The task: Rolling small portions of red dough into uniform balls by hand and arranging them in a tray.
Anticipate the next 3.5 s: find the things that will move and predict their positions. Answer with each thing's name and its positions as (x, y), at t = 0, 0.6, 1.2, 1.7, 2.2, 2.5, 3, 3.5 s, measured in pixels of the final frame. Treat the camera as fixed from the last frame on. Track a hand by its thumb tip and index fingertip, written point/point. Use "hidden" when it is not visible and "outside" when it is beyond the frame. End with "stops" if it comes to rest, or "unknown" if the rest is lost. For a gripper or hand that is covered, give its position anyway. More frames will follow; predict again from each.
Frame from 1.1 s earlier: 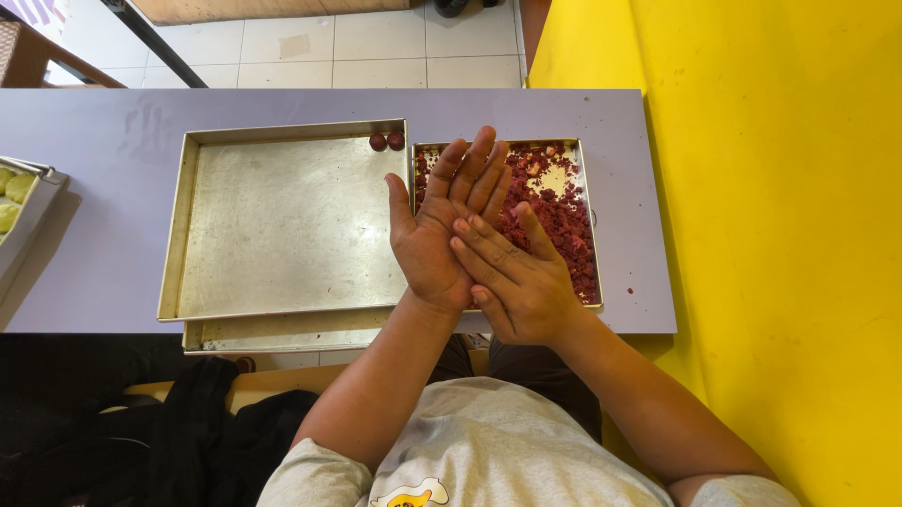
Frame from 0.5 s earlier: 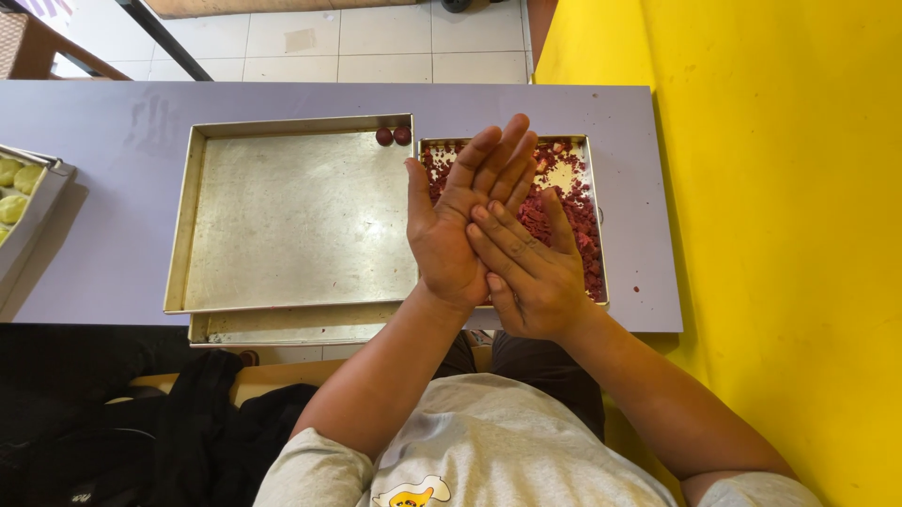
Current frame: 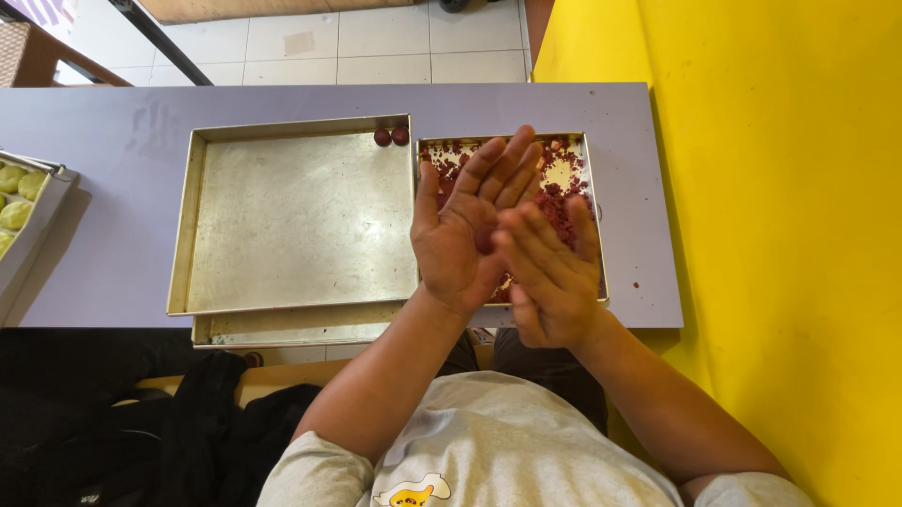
red dough ball: (488, 239) (479, 233) (467, 231) (457, 230) (460, 234) (466, 235) (476, 237) (481, 241)
left hand: (414, 169)/(500, 137) (410, 170)/(486, 131) (388, 182)/(451, 147) (383, 178)/(447, 141) (389, 179)/(453, 146) (390, 180)/(457, 147) (399, 184)/(477, 148) (404, 182)/(487, 148)
right hand: (515, 288)/(497, 235) (492, 279)/(480, 222) (462, 277)/(447, 229) (466, 279)/(458, 222) (472, 272)/(459, 225) (469, 267)/(454, 226) (488, 241)/(478, 216) (491, 247)/(478, 218)

